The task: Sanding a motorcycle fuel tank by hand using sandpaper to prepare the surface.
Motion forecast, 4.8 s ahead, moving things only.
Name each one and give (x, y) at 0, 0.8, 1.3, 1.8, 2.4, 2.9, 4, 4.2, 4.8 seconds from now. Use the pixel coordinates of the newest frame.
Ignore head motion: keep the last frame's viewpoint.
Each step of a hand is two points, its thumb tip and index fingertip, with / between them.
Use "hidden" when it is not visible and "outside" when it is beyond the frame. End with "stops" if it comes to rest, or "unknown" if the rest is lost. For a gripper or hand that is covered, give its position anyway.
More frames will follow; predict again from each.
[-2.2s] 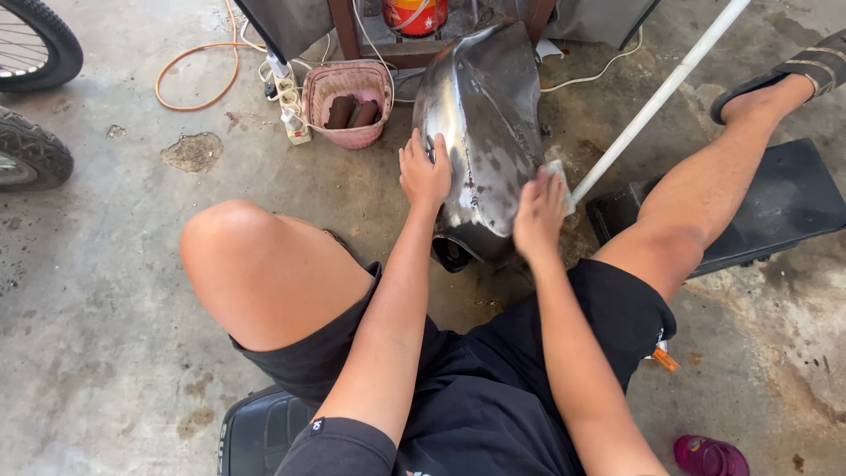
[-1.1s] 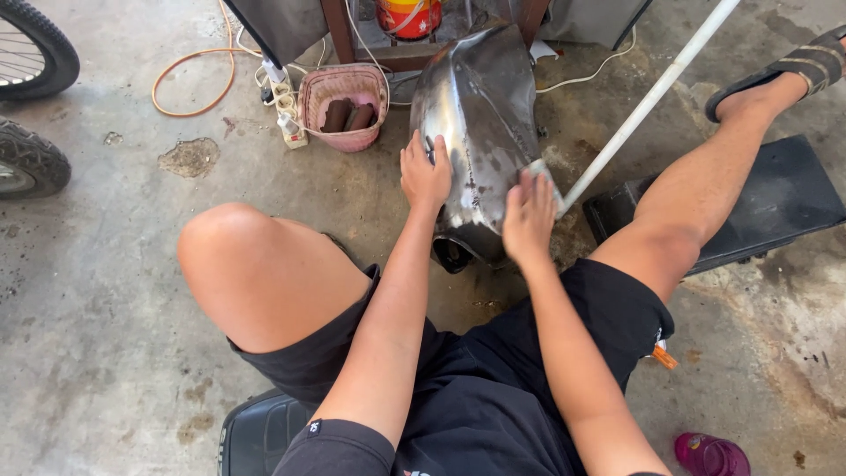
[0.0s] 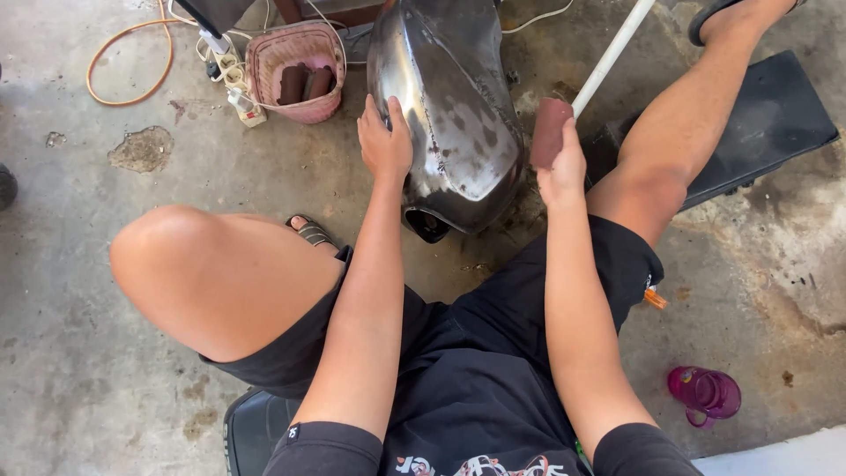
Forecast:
bare metal motorcycle fuel tank: (447, 106) (437, 99) (443, 100) (442, 98) (444, 98) (439, 120) (435, 158) (438, 164) (428, 163)
folded piece of sandpaper: (549, 131) (514, 136) (528, 127) (517, 137) (524, 131) (519, 142) (460, 175) (445, 116) (416, 113)
left hand: (391, 99)/(369, 98) (383, 100)/(364, 101) (389, 102)/(368, 100) (384, 102)/(361, 101) (394, 98)/(370, 95) (377, 118)/(358, 111) (361, 149)/(351, 162) (378, 148)/(359, 155) (364, 148)/(346, 148)
right hand: (571, 122)/(553, 119) (477, 167)/(490, 135) (511, 119)/(524, 122) (517, 121)/(489, 142) (534, 117)/(526, 129) (515, 139)/(516, 131) (424, 230)/(430, 188) (401, 159)/(413, 126) (373, 150)/(387, 125)

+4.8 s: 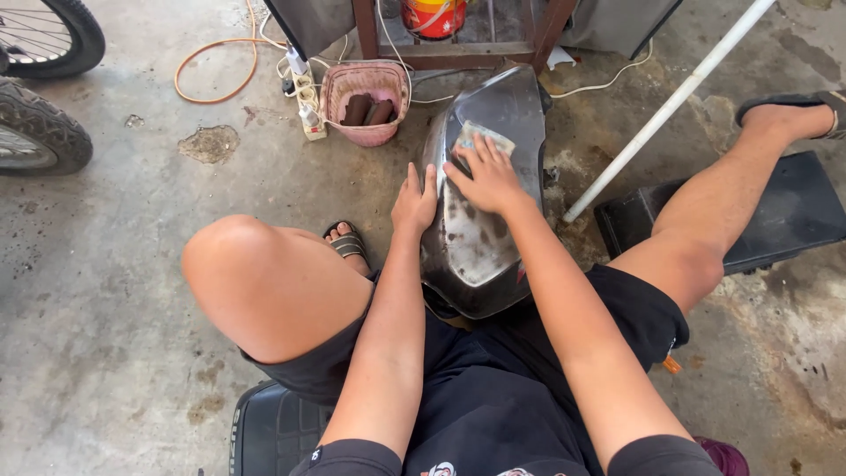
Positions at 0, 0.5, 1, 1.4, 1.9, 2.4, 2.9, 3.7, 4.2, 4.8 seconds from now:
folded piece of sandpaper: (485, 143) (513, 206) (511, 185) (497, 165) (512, 201) (503, 209) (495, 183) (493, 198) (487, 203) (491, 197)
left hand: (433, 165)/(411, 165) (452, 162)/(428, 155) (451, 149)/(430, 147) (437, 148)/(412, 151) (443, 147)/(419, 149) (430, 149)/(404, 152) (430, 150)/(405, 154) (432, 151)/(410, 155) (429, 151)/(408, 158) (423, 151)/(405, 163)
right hand: (443, 168)/(455, 150) (491, 218)/(484, 223) (500, 191)/(490, 176) (476, 178)/(475, 150) (490, 218)/(485, 185) (485, 231)/(478, 199) (474, 204)/(469, 172) (472, 224)/(467, 190) (466, 229)/(461, 197) (471, 218)/(466, 188)

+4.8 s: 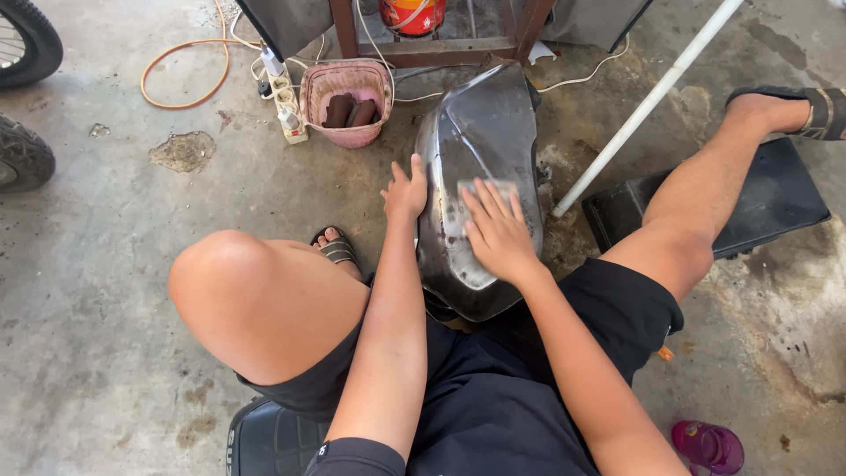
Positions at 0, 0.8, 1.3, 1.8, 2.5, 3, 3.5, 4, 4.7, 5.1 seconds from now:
folded piece of sandpaper: (486, 198) (500, 189) (510, 211) (491, 199) (502, 199) (504, 161) (491, 160) (495, 189) (491, 190) (488, 152)
left hand: (414, 154)/(394, 166) (436, 154)/(410, 162) (441, 152)/(415, 159) (418, 153)/(393, 161) (432, 154)/(405, 160) (441, 151)/(413, 157) (436, 152)/(405, 157) (428, 155)/(400, 161) (427, 153)/(404, 158) (435, 153)/(411, 156)
right hand: (467, 221)/(461, 190) (480, 211)/(473, 180) (490, 235)/(484, 200) (470, 223)/(465, 190) (479, 221)/(476, 188) (486, 180)/(480, 149) (472, 183)/(473, 148) (468, 211)/(467, 176) (470, 214)/(463, 180) (462, 172)/(462, 144)

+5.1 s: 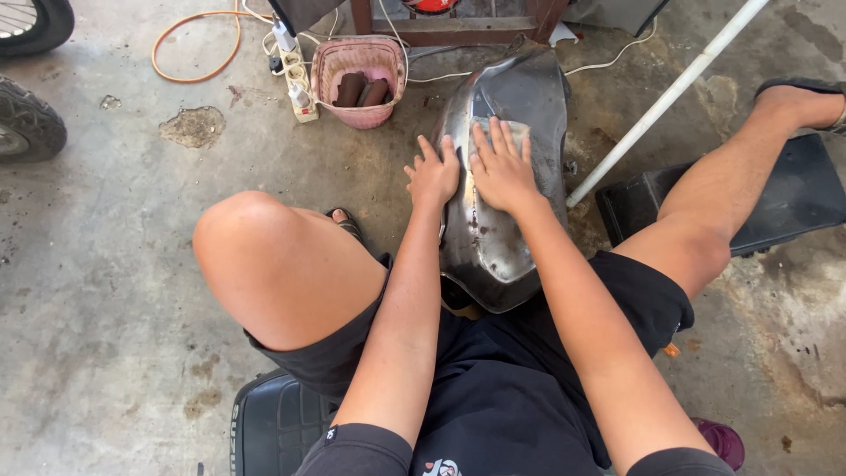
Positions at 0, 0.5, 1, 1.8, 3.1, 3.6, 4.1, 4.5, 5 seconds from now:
folded piece of sandpaper: (501, 138) (503, 133) (509, 144) (498, 141) (507, 161) (497, 135) (502, 138) (512, 183) (518, 184)
right hand: (472, 158)/(474, 128) (476, 152)/(478, 124) (480, 162)/(483, 132) (468, 159)/(472, 129) (477, 179)/(478, 147) (469, 152)/(472, 123) (474, 154)/(477, 126) (485, 206)/(486, 172) (491, 204)/(491, 173)

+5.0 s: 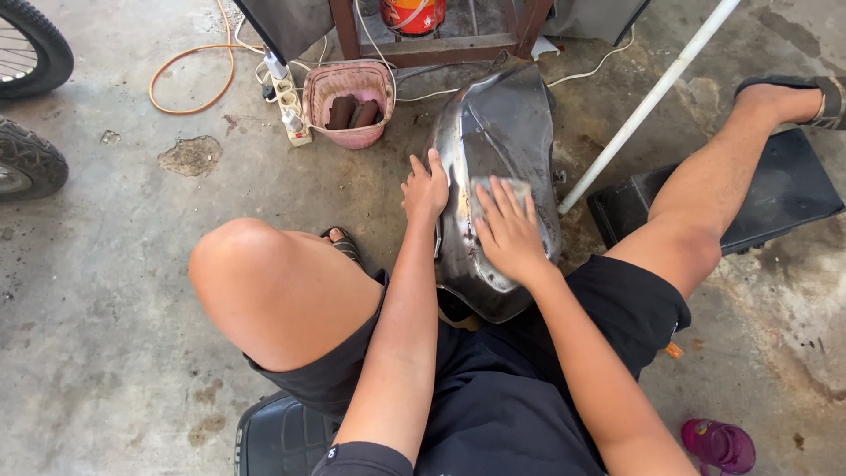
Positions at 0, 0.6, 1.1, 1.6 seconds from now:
folded piece of sandpaper: (501, 196) (498, 192) (484, 151) (485, 143)
right hand: (476, 217)/(474, 187) (473, 213)/(471, 182) (457, 173)/(459, 143) (460, 157)/(465, 129)

